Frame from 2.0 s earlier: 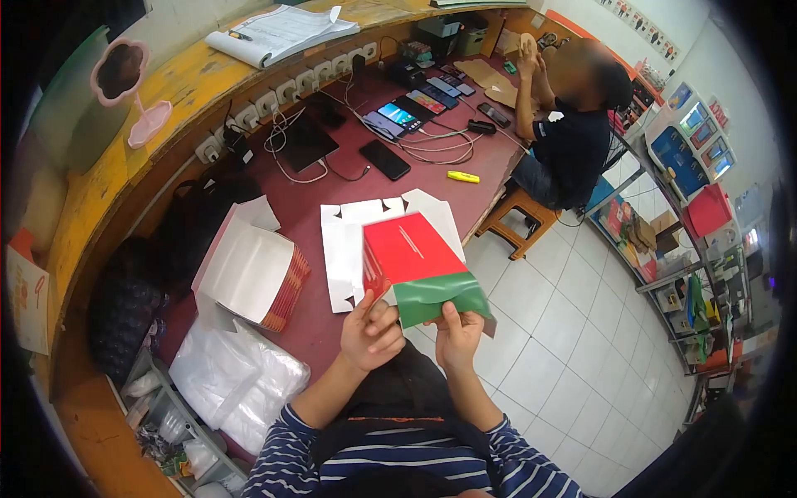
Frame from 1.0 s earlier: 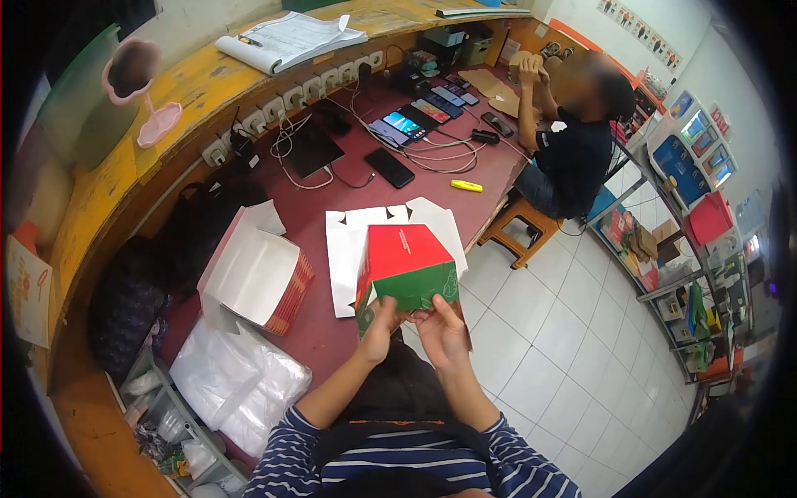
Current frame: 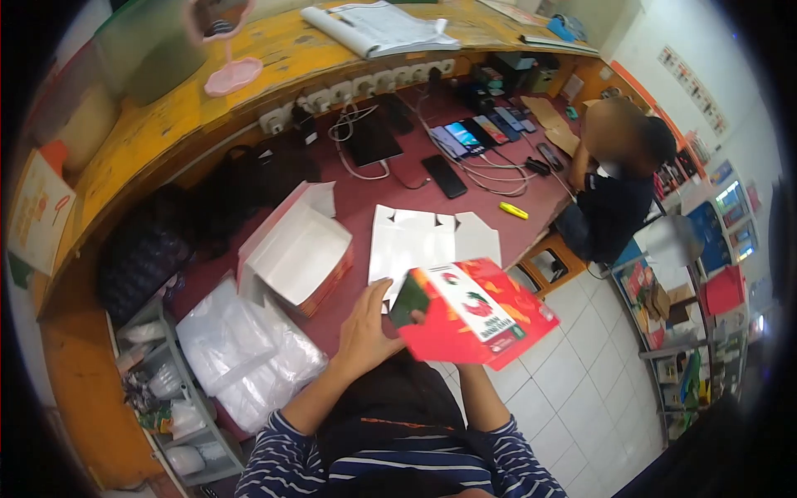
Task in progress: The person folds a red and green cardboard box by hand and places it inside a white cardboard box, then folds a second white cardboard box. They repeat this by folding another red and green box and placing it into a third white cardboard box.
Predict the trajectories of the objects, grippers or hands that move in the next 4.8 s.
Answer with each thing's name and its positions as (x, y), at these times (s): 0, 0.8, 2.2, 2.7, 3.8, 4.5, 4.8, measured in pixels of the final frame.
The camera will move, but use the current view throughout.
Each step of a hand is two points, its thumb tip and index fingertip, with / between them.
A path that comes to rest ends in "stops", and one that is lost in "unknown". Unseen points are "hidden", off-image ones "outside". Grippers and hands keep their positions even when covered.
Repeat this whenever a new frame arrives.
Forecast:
red and green cardboard box: (467, 311) (285, 241) (281, 254) (286, 255) (290, 249) (297, 256) (297, 256)
red and green cardboard box: (423, 242) (423, 242) (423, 242) (423, 242) (423, 242) (423, 242) (433, 255)
left hand: (407, 320)/(385, 291) (283, 311)/(285, 307) (286, 320)/(287, 315) (285, 320)/(284, 317) (282, 305)/(268, 292) (355, 319)/(336, 312) (418, 313)/(422, 280)
right hand: (425, 322)/(428, 301) (292, 301)/(301, 295) (298, 308)/(297, 306) (291, 305)/(293, 302) (272, 262)/(289, 267) (369, 192)/(359, 192) (461, 288)/(446, 289)

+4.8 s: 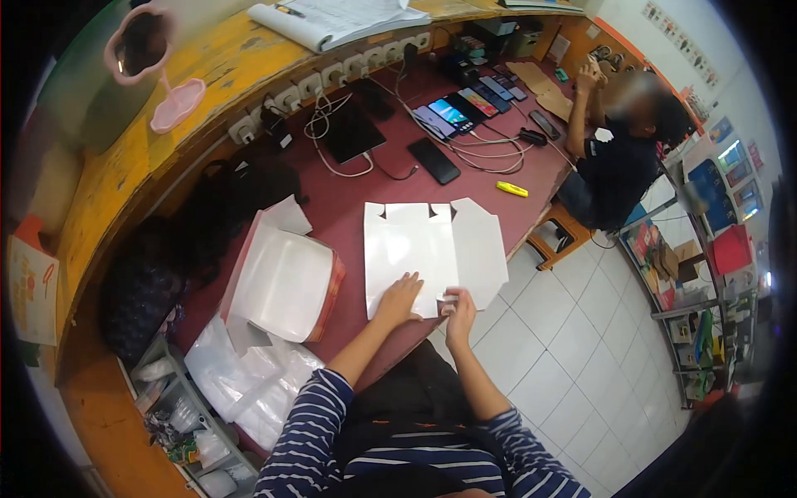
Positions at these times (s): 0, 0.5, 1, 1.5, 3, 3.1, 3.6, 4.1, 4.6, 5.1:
red and green cardboard box: (430, 255) (442, 255) (470, 292) (488, 299) (477, 284) (496, 304) (471, 274) (470, 307) (449, 289) (446, 293)
left hand: (422, 315)/(421, 282) (442, 286)/(445, 277) (481, 324)/(483, 309) (501, 341)/(502, 324) (452, 335)/(475, 344) (454, 330)/(481, 344) (452, 325)/(452, 321) (453, 327)/(455, 321) (458, 332)/(461, 329) (432, 322)/(437, 318)
right hand: (463, 290)/(448, 291) (449, 323)/(429, 325) (550, 340)/(543, 327) (535, 350)/(542, 354) (536, 345)/(531, 327) (537, 347)/(537, 327) (552, 333)/(546, 318) (507, 333)/(517, 336) (485, 328)/(488, 334) (464, 338)/(480, 311)

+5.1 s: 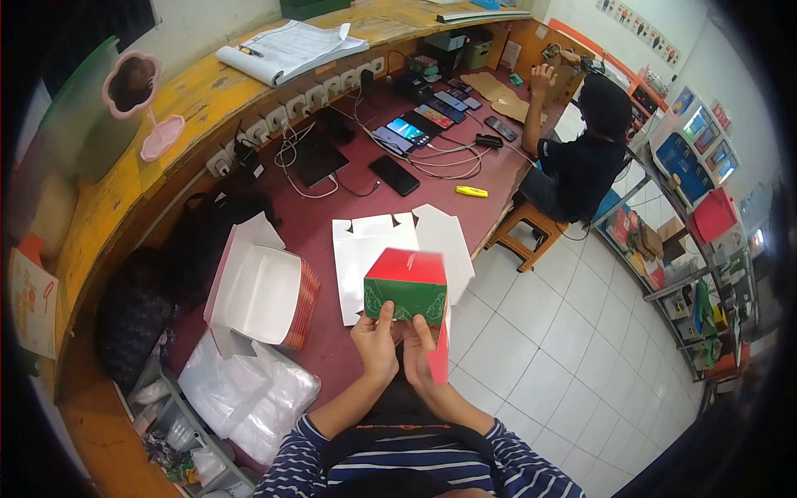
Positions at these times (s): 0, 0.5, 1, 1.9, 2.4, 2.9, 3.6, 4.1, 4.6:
red and green cardboard box: (407, 286) (335, 258) (257, 269) (254, 286) (259, 287) (264, 288) (265, 289) (273, 289) (272, 293)
red and green cardboard box: (386, 237) (386, 237) (386, 237) (386, 237) (386, 237) (386, 237) (386, 237) (386, 237) (399, 253)
left hand: (387, 305)/(393, 303) (318, 306)/(313, 297) (271, 356)/(262, 345) (269, 358)/(270, 351) (272, 357)/(271, 356) (249, 347)/(242, 336) (293, 340)/(264, 327) (303, 343)/(279, 346) (395, 315)/(393, 287)
right hand: (418, 317)/(433, 293) (339, 343)/(353, 322) (271, 348)/(278, 338) (275, 338)/(281, 334) (273, 343)/(277, 338) (248, 342)/(251, 341) (265, 244)/(281, 235) (319, 222)/(317, 225) (433, 326)/(420, 333)

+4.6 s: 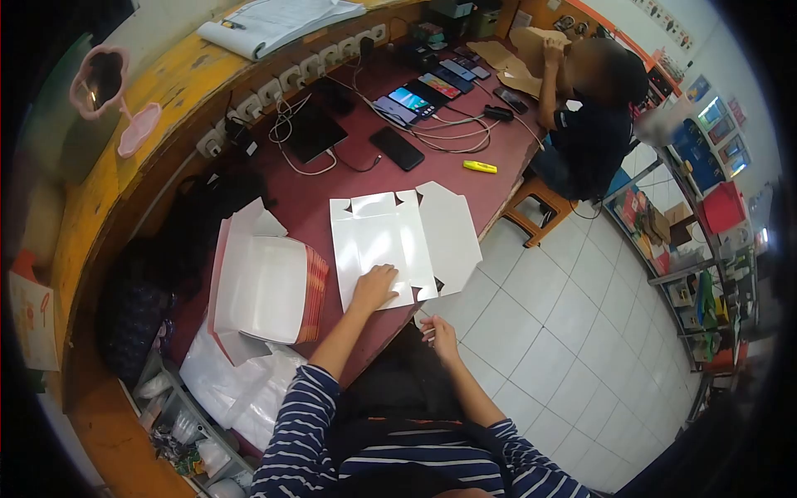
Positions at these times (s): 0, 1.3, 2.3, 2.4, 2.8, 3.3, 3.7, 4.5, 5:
red and green cardboard box: (401, 243) (460, 282) (496, 291) (469, 317) (456, 276) (460, 269) (450, 283) (452, 303) (278, 269)
left hand: (397, 301)/(396, 271) (468, 318)/(462, 287) (408, 273)/(438, 280) (399, 275)/(418, 280) (417, 306)/(447, 301) (427, 306)/(427, 288) (440, 311)/(430, 288) (419, 342)/(405, 332) (282, 358)/(282, 334)
right hand: (437, 314)/(423, 321) (494, 332)/(504, 328) (469, 340)/(468, 319) (524, 330)/(507, 309) (499, 329)/(501, 308) (532, 313)/(533, 298) (473, 311)/(483, 298) (438, 309)/(447, 286) (314, 364)/(310, 353)

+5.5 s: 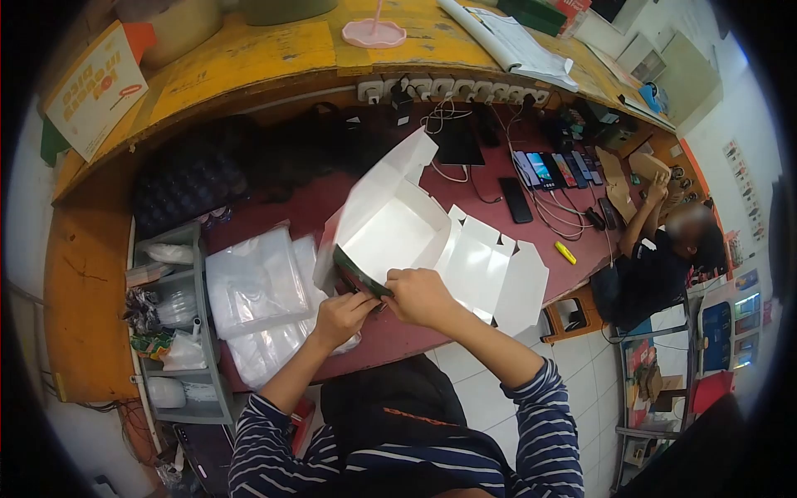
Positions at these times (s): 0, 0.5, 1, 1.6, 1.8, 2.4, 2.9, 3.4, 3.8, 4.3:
red and green cardboard box: (491, 271) (491, 271) (491, 271) (491, 271) (491, 271) (518, 280) (587, 306) (597, 320) (612, 343) (571, 344)
left hand: (369, 307)/(374, 304) (347, 292)/(348, 279) (372, 298)/(352, 271) (381, 291)/(355, 269) (444, 323)/(450, 300) (480, 286)/(476, 287) (538, 318)/(545, 307) (556, 340)/(563, 321) (551, 330)/(554, 319) (524, 289)/(522, 295)
right hand: (388, 299)/(397, 296) (367, 286)/(373, 281) (389, 215)/(406, 216) (465, 203)/(458, 202) (505, 284)/(490, 279) (448, 327)/(453, 320) (577, 360)/(575, 354) (578, 364)/(581, 358) (545, 370)/(566, 361) (582, 380)/(573, 366)

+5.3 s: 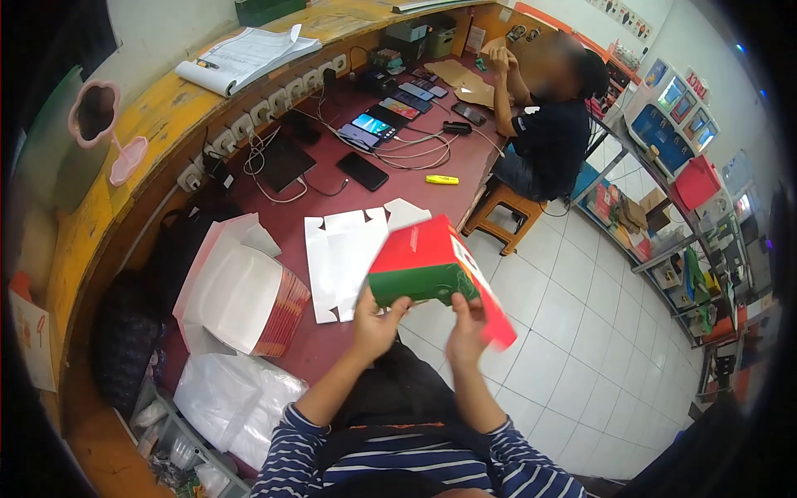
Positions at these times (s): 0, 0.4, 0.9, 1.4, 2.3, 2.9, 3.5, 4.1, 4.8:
red and green cardboard box: (430, 268) (409, 259) (396, 272) (321, 263) (210, 294) (220, 292) (227, 293) (232, 285) (232, 285)
red and green cardboard box: (346, 255) (346, 255) (346, 255) (346, 255) (346, 255) (346, 255) (346, 255) (346, 255) (369, 250)
left hand: (400, 297)/(394, 282) (398, 299)/(400, 290) (386, 305)/(387, 304) (321, 326)/(299, 302) (243, 363)/(244, 358) (230, 358)/(226, 347) (267, 342)/(229, 332) (364, 327)/(360, 302) (361, 291)/(362, 287)
right hand: (458, 295)/(468, 282) (428, 293)/(434, 289) (409, 307)/(423, 279) (322, 347)/(323, 324) (248, 351)/(251, 347) (227, 347)/(231, 343) (221, 234)/(240, 228) (365, 250)/(355, 250) (362, 326)/(362, 313)

